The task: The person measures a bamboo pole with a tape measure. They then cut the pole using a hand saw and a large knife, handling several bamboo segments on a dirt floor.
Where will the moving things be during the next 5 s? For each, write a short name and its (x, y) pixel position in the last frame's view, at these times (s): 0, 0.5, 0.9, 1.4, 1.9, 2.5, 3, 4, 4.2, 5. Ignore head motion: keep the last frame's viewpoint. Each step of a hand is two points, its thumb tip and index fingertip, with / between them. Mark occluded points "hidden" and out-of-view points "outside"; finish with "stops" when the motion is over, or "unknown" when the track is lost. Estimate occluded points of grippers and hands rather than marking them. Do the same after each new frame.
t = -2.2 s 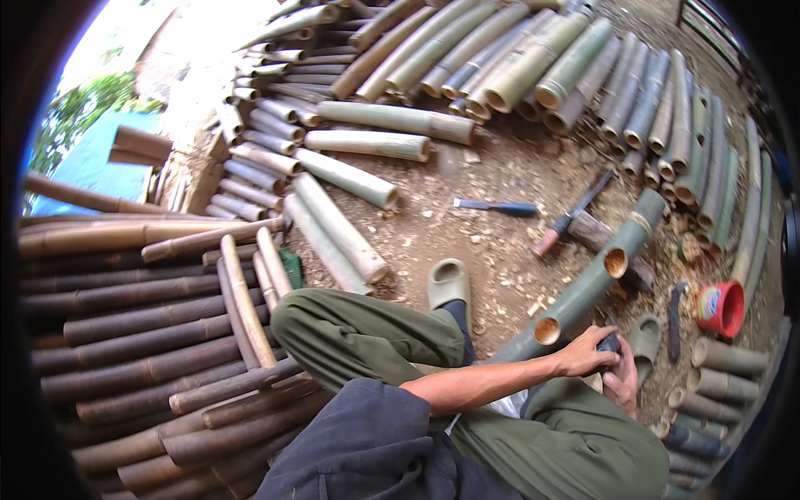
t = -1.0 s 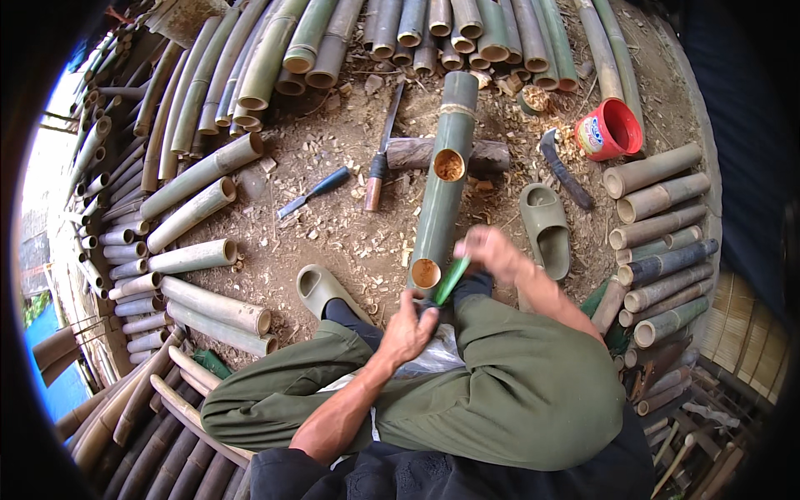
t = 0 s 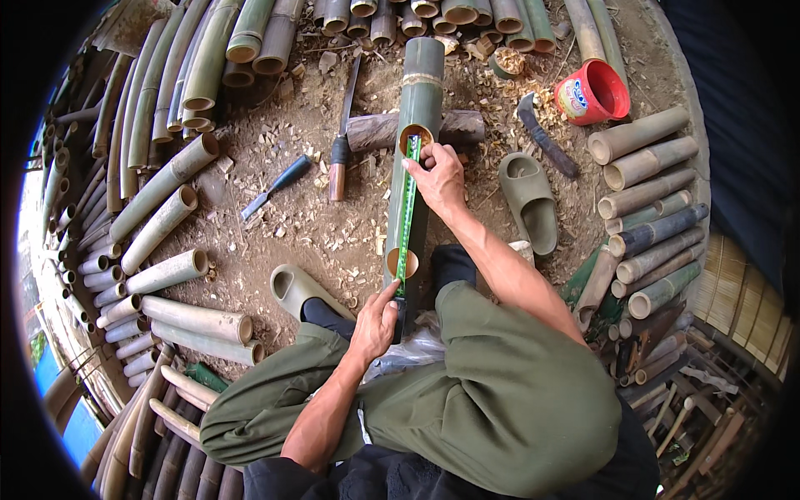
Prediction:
tape measure with green blade: (396, 317) (399, 308) (398, 308) (384, 314) (324, 263) stops
green bamboo tube with two holes: (411, 185) (411, 185) (411, 185) (411, 185) (401, 175) (555, 31) (620, 193) (686, 232) stops
short brown bamboo segment: hidden hidden hidden hidden (655, 361) (655, 361) (655, 361) (645, 372) (676, 370) (376, 26)
hand saw: hidden hidden hidden hidden (654, 339) (654, 339) (654, 339) (654, 339) (654, 339) (661, 314)
left hand: (392, 305)/(395, 281) (397, 302)/(397, 279) (399, 302)/(399, 280) (373, 299)/(366, 279) (312, 237)/(302, 226) (195, 115)/(219, 107) (514, 162)/(498, 161) (520, 127)/(492, 132) (678, 192)/(640, 166) outside/(443, 10)
right hand: (405, 164)/(422, 162) (406, 162)/(424, 157) (407, 163)/(425, 157) (412, 151)/(432, 144) (376, 215)/(403, 192) (515, 105)/(579, 60) (622, 200)/(638, 174) (639, 386)/(638, 368) (658, 379)/(652, 366) (646, 298)/(652, 315)

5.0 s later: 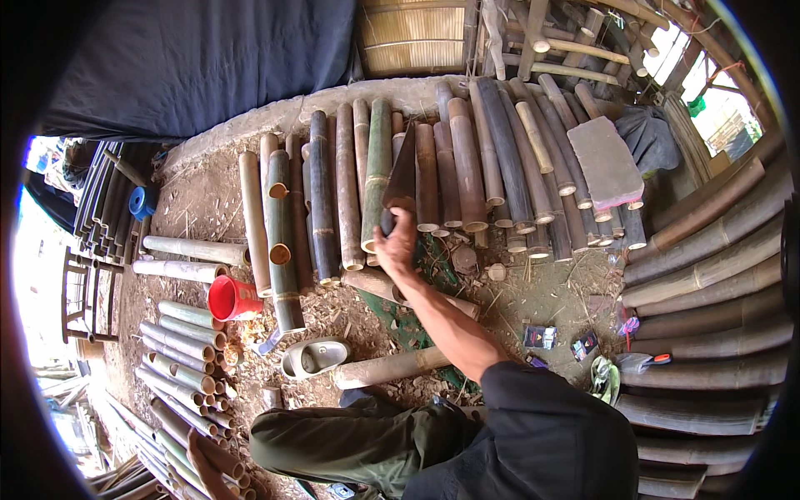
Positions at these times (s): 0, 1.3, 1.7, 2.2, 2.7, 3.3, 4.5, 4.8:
short brown bamboo segment: (210, 465) (218, 471) (229, 478) (228, 476) (224, 461) (232, 491) (253, 371) (305, 347)
thick reddish-brown bamboo segment: (466, 165) (432, 155) (467, 157) stops
hand saw: (400, 185) (400, 195) (398, 193) (494, 166) (585, 186) (562, 192) stops
slender brown bamboo pole: (486, 152) (486, 152) (486, 152) (486, 152) (486, 152) (473, 139) (446, 213) (332, 284)
left hand: (189, 429)/(200, 434) (201, 440)/(209, 445) (210, 448)/(218, 453) (213, 448)/(221, 452) (217, 432)/(224, 437) (222, 459)/(230, 463) (280, 393)/(279, 394) (305, 355)/(318, 338)
right hand: (376, 227)/(396, 210) (438, 205)/(455, 203) (409, 251)/(414, 226) (501, 228)/(505, 220) (585, 238)/(590, 238) (495, 185)/(496, 180) (463, 285)/(454, 282) (365, 354)/(369, 345)

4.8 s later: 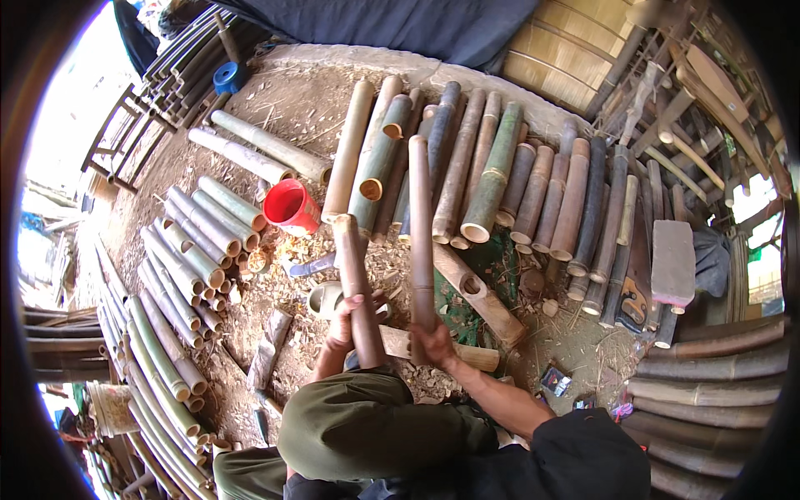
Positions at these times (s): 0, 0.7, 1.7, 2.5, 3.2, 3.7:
tape measure with green blade: hidden (301, 432) (301, 432) (344, 414) (304, 297) (309, 290)
short brown bamboo segment: (358, 290) (549, 217) hidden hidden hidden hidden
slender brown bamboo pole: (421, 244) (393, 243) (322, 388) (337, 386) stops
left hand: (358, 298)/(372, 288) (385, 325)/(367, 317) (322, 443)/(304, 437) (315, 434)/(323, 427) (323, 476)/(330, 476) (322, 476)/(323, 476)
right hand: (410, 325)/(415, 318) (529, 238)/(560, 233) (386, 323)/(366, 303) (335, 432)/(314, 426) (314, 300)/(299, 294) (317, 296)/(305, 288)

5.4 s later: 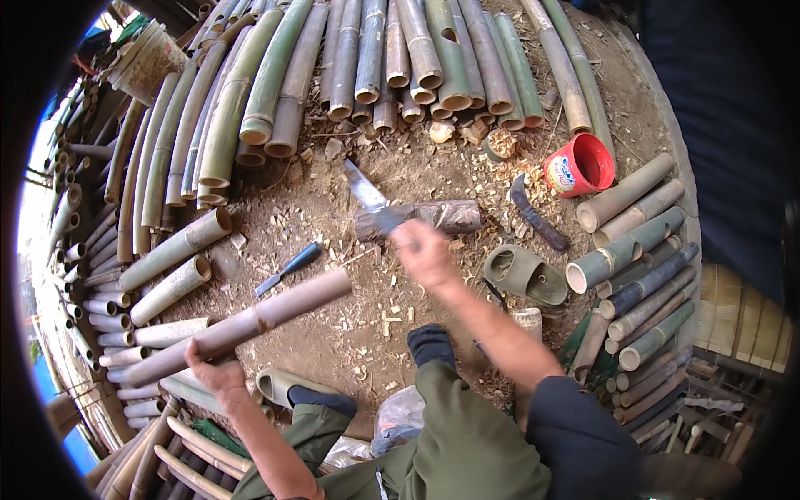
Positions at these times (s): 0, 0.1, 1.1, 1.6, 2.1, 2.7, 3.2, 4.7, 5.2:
tape measure with green blade: hidden (497, 343) (486, 346) (415, 332) (308, 328) (290, 329) (286, 323) hidden hidden
hand saw: hidden hidden hidden hidden hidden hidden hidden (622, 469) (571, 496)
slender brown bamboo pole: (244, 325) (283, 300) (374, 262) (374, 262) (374, 262) (374, 262) (374, 262) (382, 213) (407, 218)
long straight knife with wooden handle: (385, 212) (445, 199) (488, 192) stops
curved hooked knife: (536, 216) (536, 216) (536, 216) (536, 216) (542, 207) (550, 258) (381, 297) (472, 290) (472, 290)
left hand: (192, 339)/(200, 329) (235, 324)/(244, 320) (441, 331)/(428, 315) (424, 325)/(408, 305) (314, 307)/(315, 305) (302, 314)/(301, 312) (303, 312)/(305, 308) (339, 268)/(322, 246) (359, 254)/(352, 236)
right hand: (400, 239)/(404, 228) (494, 220)/(495, 202) (488, 357)/(489, 323) (464, 312)/(458, 297) (555, 243)/(557, 216) (546, 259)/(548, 240) (386, 301)/(387, 281) (592, 470)/(606, 473) (570, 475)/(589, 477)

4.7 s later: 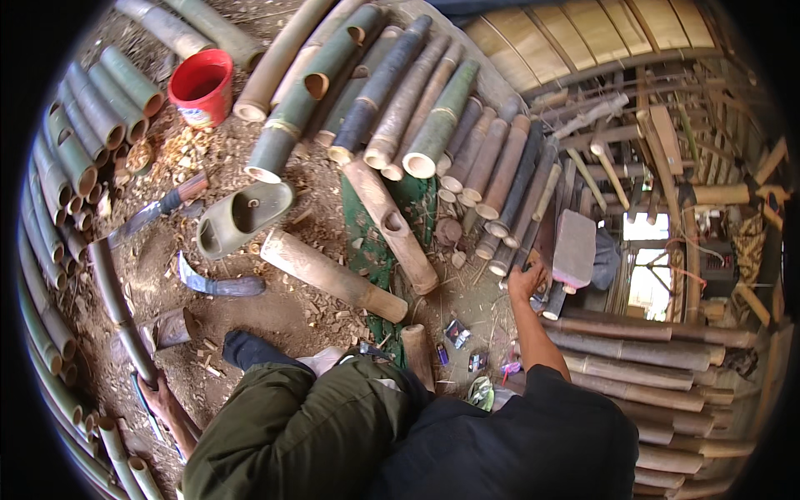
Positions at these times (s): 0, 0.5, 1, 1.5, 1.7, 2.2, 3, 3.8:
hand saw: (545, 240) (535, 293) (553, 88) (142, 308) (154, 326) (179, 322) (208, 315) (214, 316)
slender brown bamboo pole: (121, 312) (129, 295) (132, 317) (142, 311) (144, 309) (147, 307) (151, 308) (153, 301)
left hand: (157, 370)/(141, 368) (151, 347)/(137, 342) (150, 325)/(129, 326) (144, 330)/(137, 339) (140, 325)/(142, 349) (145, 322)/(145, 347) stops
right hand: (517, 267)/(534, 256) (511, 281)/(531, 266) (563, 179)/(548, 175) (245, 332)/(216, 294) (227, 334)/(195, 313) (252, 333)/(216, 316) (292, 335)/(260, 314) (298, 325)/(264, 309)

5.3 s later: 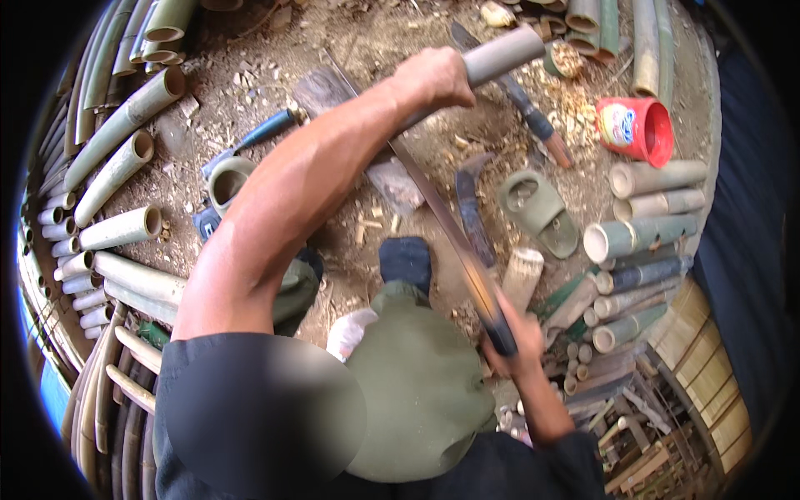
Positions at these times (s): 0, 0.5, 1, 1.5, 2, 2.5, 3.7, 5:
hand saw: (444, 219) (466, 244) (471, 245) (459, 230) (458, 181) (551, 217) (531, 200) (475, 181)
slender brown bamboo pole: (412, 115) (413, 118) (398, 118) (409, 114) (339, 157) stops
short pale-brown bamboo piece: hidden hidden hidden hidden (439, 58) (342, 235) (350, 215) (310, 151)
left hand: (464, 97)/(449, 78) (464, 94)/(445, 81) (461, 108)/(446, 85) (462, 100)/(453, 75) (510, 14)/(478, 15) (357, 229)/(377, 242) (361, 223)/(365, 193) (318, 152)/(314, 122)
right hand: (491, 333)/(500, 291) (514, 372)/(524, 339) (519, 364)/(527, 327) (512, 346)/(524, 306) (503, 288)/(517, 243) (552, 356)/(580, 323) (542, 387)/(569, 361) (537, 385)/(563, 357)

